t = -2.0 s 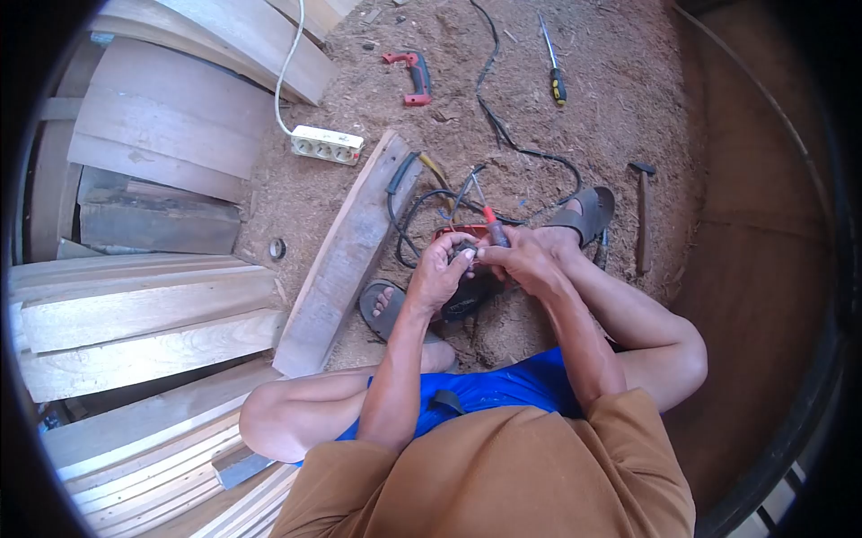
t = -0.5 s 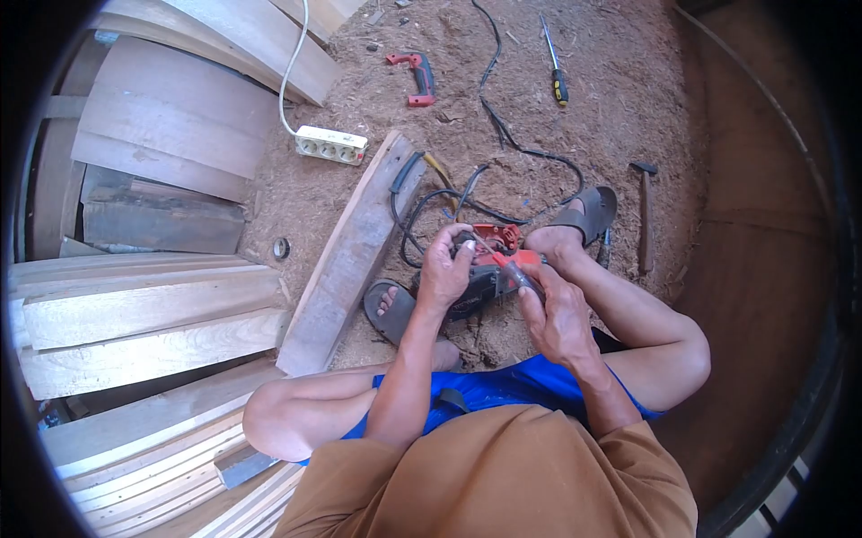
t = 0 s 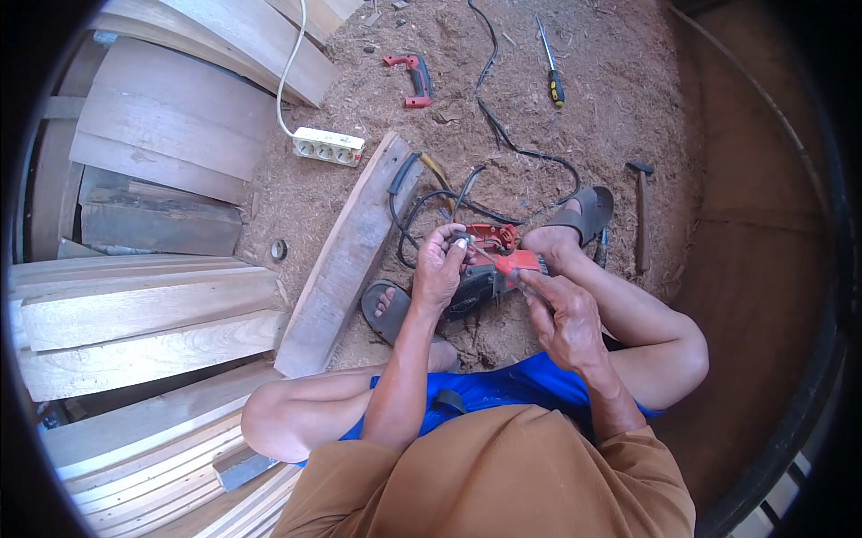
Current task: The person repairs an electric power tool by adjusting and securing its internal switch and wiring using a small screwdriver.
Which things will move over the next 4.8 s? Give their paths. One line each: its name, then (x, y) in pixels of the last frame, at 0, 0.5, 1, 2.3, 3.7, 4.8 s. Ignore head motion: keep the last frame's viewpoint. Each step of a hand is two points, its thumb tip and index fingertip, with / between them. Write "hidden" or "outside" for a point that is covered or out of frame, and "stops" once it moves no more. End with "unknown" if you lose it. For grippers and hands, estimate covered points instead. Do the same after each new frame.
red and grey screwdriver: (508, 270) (508, 269) (510, 275) (512, 273) (511, 272) (543, 238)
right hand: (536, 301)/(528, 275) (535, 299)/(528, 276) (530, 308)/(527, 276) (537, 306)/(542, 283) (541, 308)/(541, 277) (570, 282)/(565, 252)

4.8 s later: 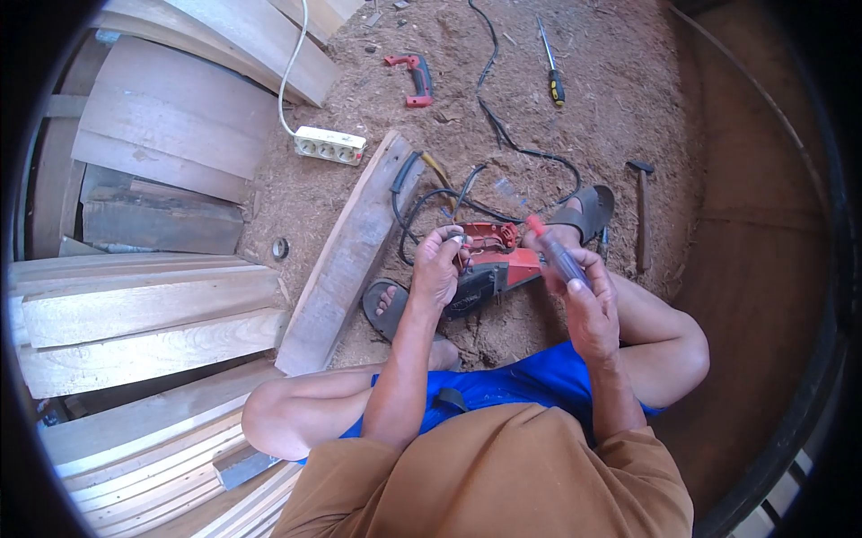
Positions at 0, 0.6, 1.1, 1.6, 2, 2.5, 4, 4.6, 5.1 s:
red and grey screwdriver: (544, 235) (464, 225) (470, 231) (486, 217) (486, 218) (496, 217) (484, 228) stops
right hand: (571, 279)/(566, 249) (472, 246)/(479, 236) (473, 249)/(474, 238) (476, 238)/(472, 232) (476, 240)/(473, 235) (479, 242)/(478, 239) (473, 246)/(470, 238) (476, 247)/(480, 241) (478, 245)/(483, 241)

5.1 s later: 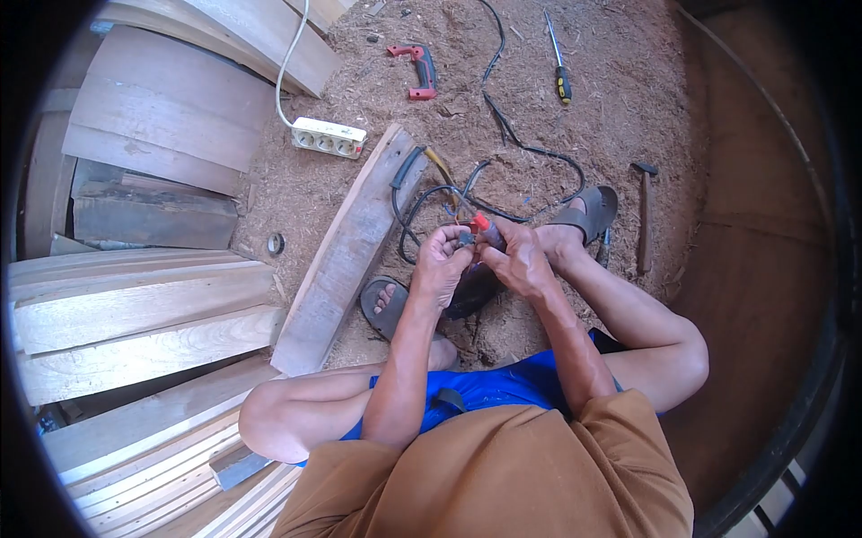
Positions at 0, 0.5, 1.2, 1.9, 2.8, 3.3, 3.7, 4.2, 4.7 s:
red and grey screwdriver: (485, 226) (498, 222) (505, 217) (513, 210) (498, 216) (505, 211) (513, 212) stops
left hand: (472, 247)/(467, 230) (477, 244)/(472, 224) (477, 248)/(469, 225) (468, 243)/(461, 218) (473, 245)/(470, 220) (472, 252)/(476, 228) (477, 249)/(477, 224) (478, 252)/(477, 226) (484, 253)/(484, 232)

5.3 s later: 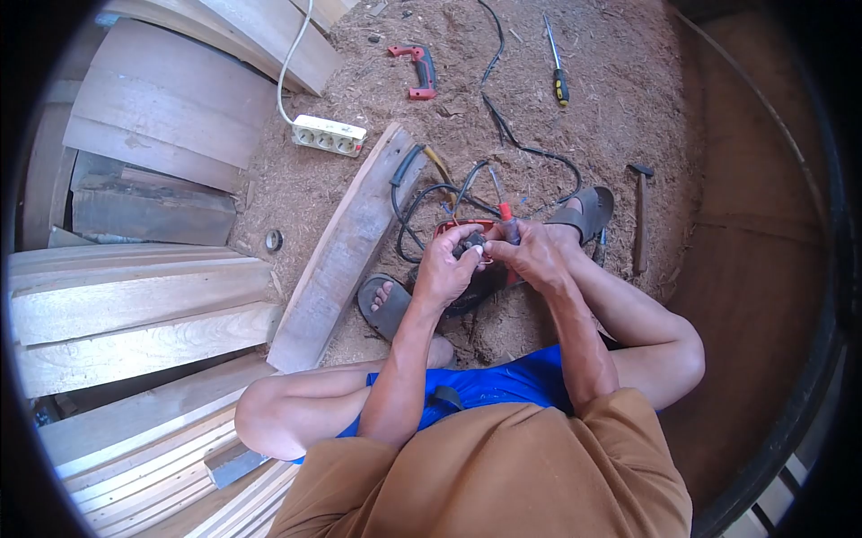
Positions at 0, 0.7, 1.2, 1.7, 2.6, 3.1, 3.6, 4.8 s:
red and grey screwdriver: (508, 217) (510, 221) (515, 227) (503, 239) (497, 247) (496, 239) (490, 246) (503, 232)

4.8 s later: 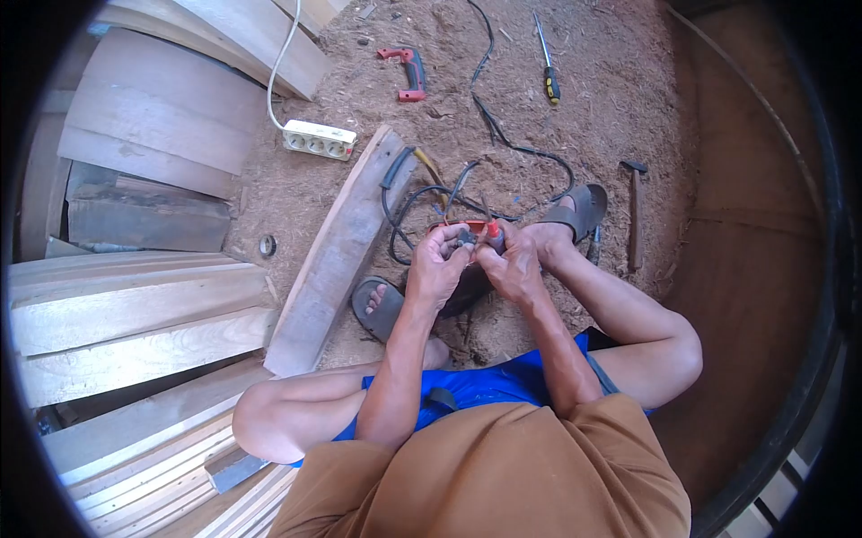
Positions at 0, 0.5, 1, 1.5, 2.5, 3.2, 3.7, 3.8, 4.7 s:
left hand: (470, 244)/(467, 227) (467, 244)/(466, 224) (471, 248)/(471, 225) (469, 253)/(470, 228) (448, 239)/(452, 235) (463, 244)/(466, 233) (466, 247)/(470, 237) (467, 249)/(470, 240) (467, 255)/(468, 242)

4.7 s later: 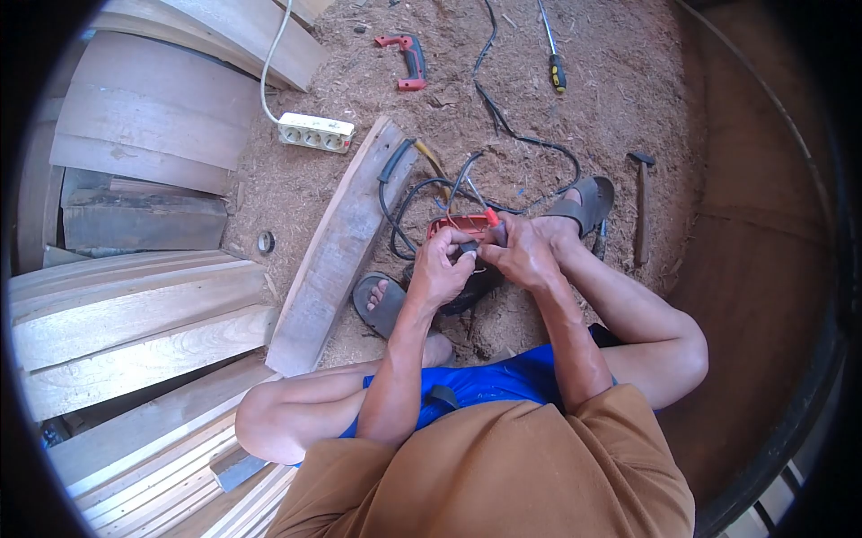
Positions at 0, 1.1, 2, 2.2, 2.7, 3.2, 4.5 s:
red and grey screwdriver: (494, 222) (502, 221) (497, 219) (495, 220) (492, 221) (536, 204) (490, 240)
right hand: (484, 249)/(486, 234) (489, 250)/(488, 231) (482, 253)/(483, 240) (483, 252)/(487, 243) (480, 248)/(487, 236) (529, 217)/(533, 213) (486, 250)/(487, 240)

